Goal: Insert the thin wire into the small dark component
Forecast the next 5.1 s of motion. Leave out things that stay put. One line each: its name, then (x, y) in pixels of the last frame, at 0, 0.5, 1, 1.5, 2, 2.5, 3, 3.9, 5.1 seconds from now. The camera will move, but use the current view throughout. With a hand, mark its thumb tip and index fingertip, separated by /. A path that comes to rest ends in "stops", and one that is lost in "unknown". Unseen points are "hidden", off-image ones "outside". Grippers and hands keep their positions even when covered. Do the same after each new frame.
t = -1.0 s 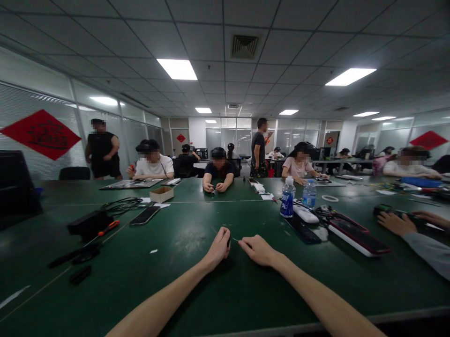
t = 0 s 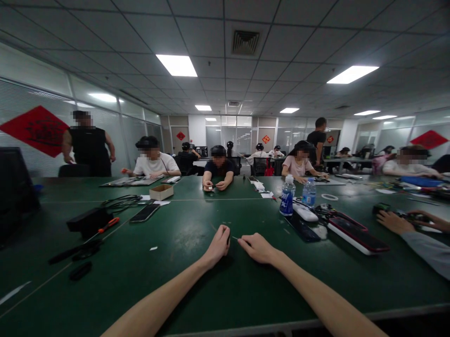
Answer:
left hand: (229, 229)/(231, 235) (231, 230)/(232, 236) (231, 230)/(232, 237) (234, 233)/(239, 240) (234, 233)/(240, 241) (234, 234)/(241, 242) (234, 234)/(240, 242) (228, 227)/(233, 234) (224, 225)/(227, 230)
right hand: (241, 242)/(244, 251) (240, 242)/(244, 251) (240, 243)/(243, 244) (242, 241)/(241, 239) (243, 242)/(241, 241) (243, 244)/(241, 242) (245, 243)/(240, 243) (242, 248)/(241, 245) (240, 247)/(234, 242)

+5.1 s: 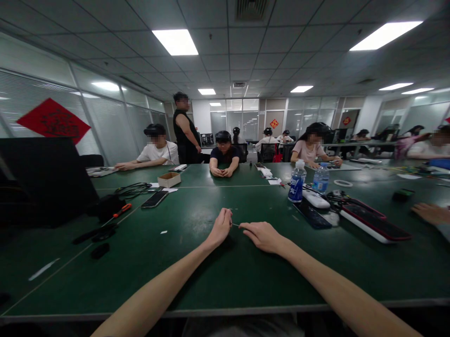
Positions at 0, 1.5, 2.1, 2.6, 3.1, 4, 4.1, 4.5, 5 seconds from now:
thin black-handled screwdriver: (241, 227) (246, 229) (246, 230) (246, 230) (257, 215) (247, 229) stops
left hand: (230, 211)/(233, 216) (230, 211)/(234, 217) (232, 214)/(236, 219) (232, 213)/(235, 216) (239, 217)/(240, 218) (232, 213)/(234, 218) stops
right hand: (246, 233)/(240, 228) (245, 231)/(244, 232) (245, 234)/(243, 233) (245, 233)/(243, 232) (255, 216)/(253, 219) (246, 232)/(244, 232) stops

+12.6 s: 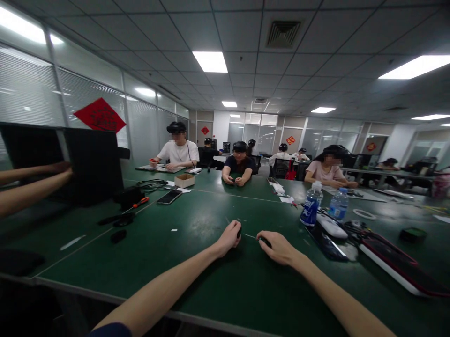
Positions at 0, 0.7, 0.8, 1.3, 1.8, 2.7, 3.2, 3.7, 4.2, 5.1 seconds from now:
right hand: (262, 242)/(259, 240) (256, 244)/(253, 243) (257, 244)/(254, 243) (257, 243)/(257, 245) (257, 240)/(257, 243) (256, 245)/(253, 244) (256, 245)/(254, 244) (255, 248)/(254, 244) (257, 246)/(252, 244) (257, 245)/(252, 243)

